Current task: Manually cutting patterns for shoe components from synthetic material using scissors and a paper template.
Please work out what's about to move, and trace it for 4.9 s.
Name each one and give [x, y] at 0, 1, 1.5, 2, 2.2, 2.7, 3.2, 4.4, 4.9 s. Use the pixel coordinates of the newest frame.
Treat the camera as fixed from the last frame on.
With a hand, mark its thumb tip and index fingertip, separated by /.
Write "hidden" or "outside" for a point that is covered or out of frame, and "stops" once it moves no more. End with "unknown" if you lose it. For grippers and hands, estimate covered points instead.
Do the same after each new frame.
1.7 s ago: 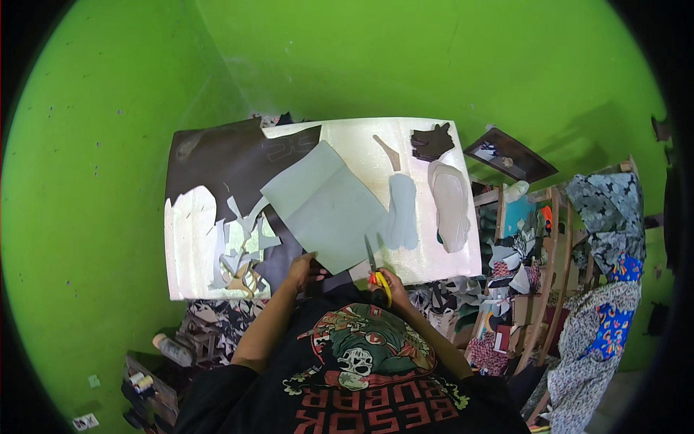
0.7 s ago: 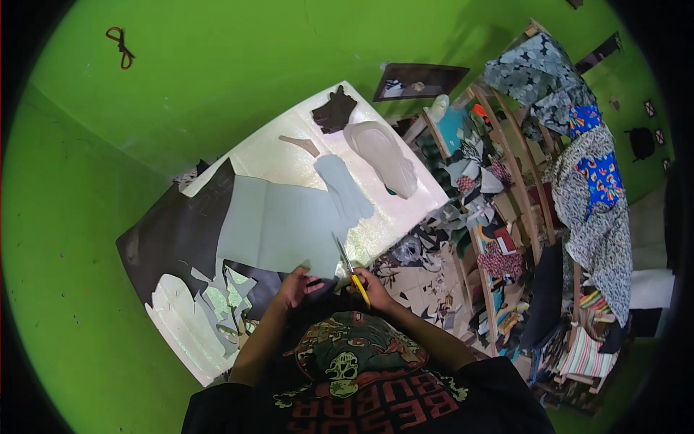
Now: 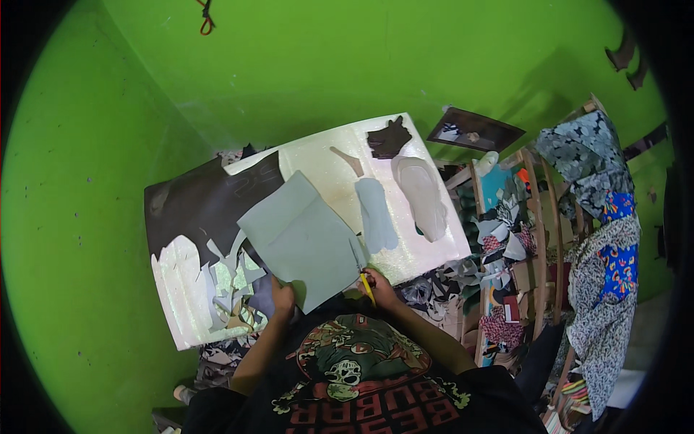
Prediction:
light gray synthetic sheet: [303, 241] [300, 229] [297, 230] [286, 214] [283, 207] [292, 184] [273, 190] [268, 179] [269, 164]
scissors with yellow and red handles: [362, 275] [359, 285] [355, 254] [363, 253] [356, 273] [349, 270] [336, 261] [336, 245] [346, 245]
left hand: [292, 281]/[286, 270] [307, 275]/[305, 261] [308, 262]/[320, 258] [306, 238]/[306, 229] [304, 232]/[302, 223] [308, 222]/[303, 216] [311, 222]/[305, 216] [321, 210]/[331, 230] [318, 202]/[322, 212]
right hand: [356, 285]/[360, 274] [351, 289]/[356, 283] [345, 267]/[355, 251] [358, 253]/[356, 250] [351, 272]/[348, 267] [341, 273]/[342, 262] [324, 274]/[328, 254] [333, 266]/[327, 235] [339, 265]/[336, 234]

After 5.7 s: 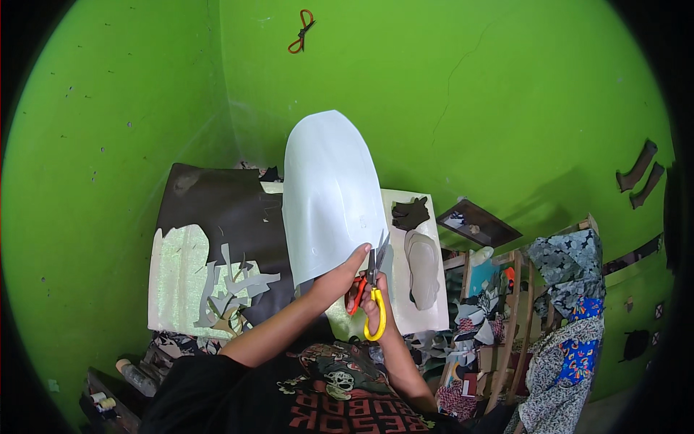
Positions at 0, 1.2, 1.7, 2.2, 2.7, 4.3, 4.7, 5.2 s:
scissors with yellow and red handles: [373, 285] [374, 274] [371, 272] [364, 273] [370, 272] [374, 269] stops
left hand: [367, 248]/[365, 253] [367, 245]/[366, 249] [366, 243]/[369, 251] [355, 234]/[364, 243] [364, 234]/[366, 259] [368, 238]/[364, 255] [369, 238]/[364, 246] [370, 243]/[362, 238]
right hand: [371, 305]/[363, 276] [354, 295]/[366, 264] [363, 289]/[365, 268] [341, 299]/[362, 270] [366, 306]/[361, 266] [352, 290]/[367, 267] stops

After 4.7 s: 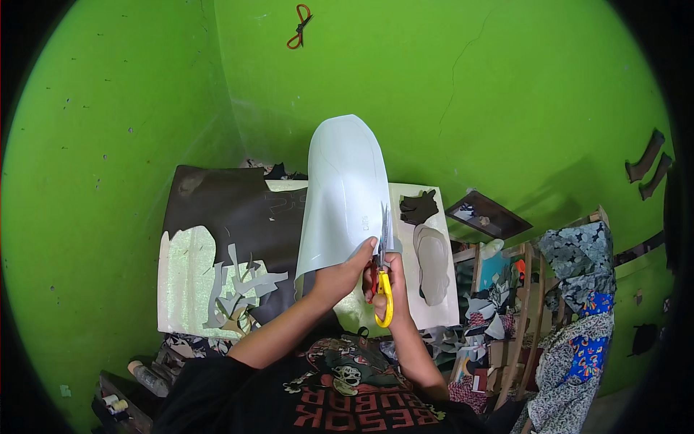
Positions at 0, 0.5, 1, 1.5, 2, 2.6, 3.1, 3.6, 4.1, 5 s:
light gray synthetic sheet: [345, 200] [344, 197] [347, 194] [352, 194] [353, 194] [359, 195] [357, 197] [356, 198] [362, 204] [367, 204]
left hand: [374, 238]/[369, 245] [375, 242]/[367, 237] [373, 242]/[363, 232] [373, 243]/[363, 230] [375, 246]/[365, 235] [377, 249]/[369, 240] [376, 251]/[367, 238] [374, 251]/[365, 237] [376, 261]/[368, 243] [376, 267]/[370, 243]
right hand: [363, 294]/[376, 265] [362, 290]/[377, 264] [365, 287]/[378, 262] [367, 292]/[379, 262] [369, 287]/[381, 262] [365, 288]/[383, 263] [369, 287]/[382, 264] [365, 290]/[380, 264] [390, 294]/[384, 259] [379, 284]/[388, 260]

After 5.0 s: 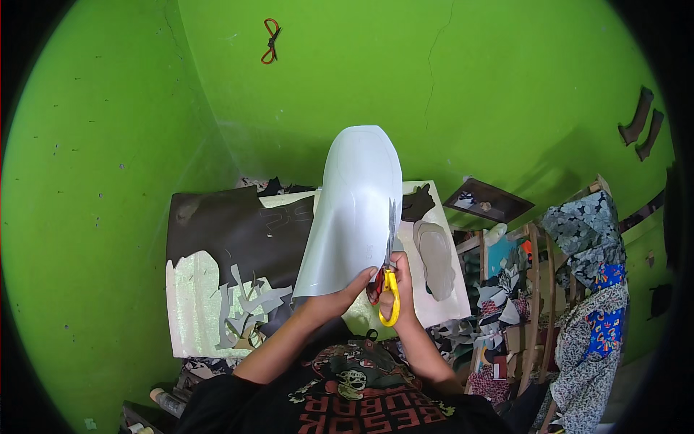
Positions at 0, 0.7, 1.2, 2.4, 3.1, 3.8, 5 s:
light gray synthetic sheet: [355, 210] [359, 212] [363, 219] [368, 225] [369, 226] [369, 229] [373, 239]
scissors with yellow and red handles: [388, 266] [389, 268] [394, 268] [400, 267] [401, 264] [401, 266] [409, 263]
left hand: [371, 272]/[362, 249] [374, 278]/[368, 257] [375, 285]/[369, 259] [375, 292]/[366, 256] [376, 297]/[370, 266] [375, 299]/[369, 270] [372, 308]/[362, 263]
right hand: [376, 290]/[384, 264] [373, 290]/[386, 266] [389, 299]/[391, 260] [385, 294]/[397, 256] [383, 293]/[398, 258] [386, 291]/[397, 261] [404, 292]/[403, 253]

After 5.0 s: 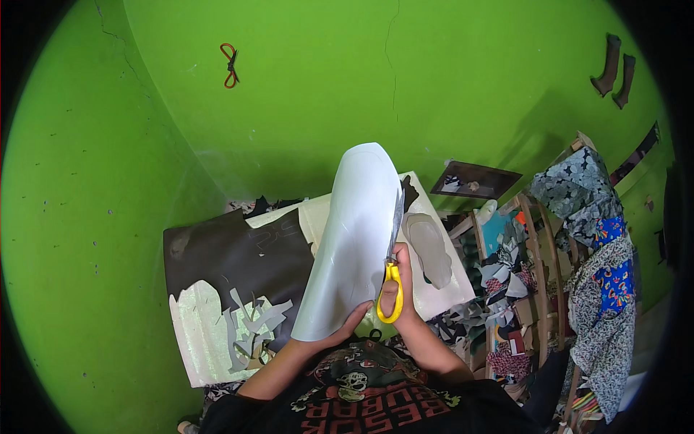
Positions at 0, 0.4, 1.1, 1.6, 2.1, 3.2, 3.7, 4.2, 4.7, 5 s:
light gray synthetic sheet: [355, 241] [354, 240] [348, 250] [354, 264] [356, 275] [325, 291] stops
scissors with yellow and red handles: [391, 259] [391, 257] [392, 253] [392, 256] [384, 262] [385, 279] stops
left hand: [367, 309]/[348, 267] [365, 306]/[354, 271] [356, 316]/[352, 290] [363, 325]/[356, 296] [265, 346]/[309, 340] [314, 235]/[313, 243] [307, 232]/[307, 243] [305, 230]/[306, 240] stops
right hand: [389, 289]/[386, 249] [383, 284]/[385, 251] [382, 273]/[386, 249] [361, 277]/[368, 245] [361, 287]/[360, 261] [379, 304]/[377, 280] [376, 304]/[374, 278] stops

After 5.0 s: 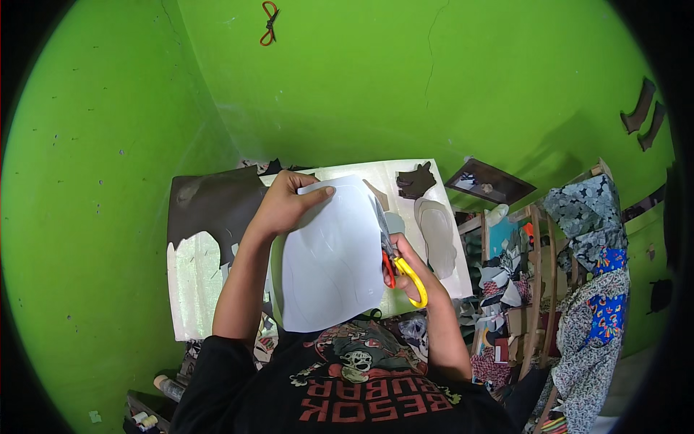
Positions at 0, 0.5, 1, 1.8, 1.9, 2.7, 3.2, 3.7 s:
light gray synthetic sheet: [332, 254] [329, 254] [329, 254] [327, 263] [329, 262] [326, 258] [321, 262] [319, 264]
left hand: [331, 191]/[329, 199] [330, 190]/[328, 196] [331, 189]/[329, 196] [339, 202]/[333, 210] [338, 198]/[333, 206] [337, 193]/[330, 201] [340, 204]/[335, 206] [342, 207]/[337, 211]
right hand: [382, 277]/[381, 248] [391, 272]/[384, 252] [389, 278]/[383, 252] [392, 286]/[383, 252] [392, 287]/[383, 251] [388, 276]/[387, 252] [386, 265]/[386, 255] [385, 271]/[386, 254]

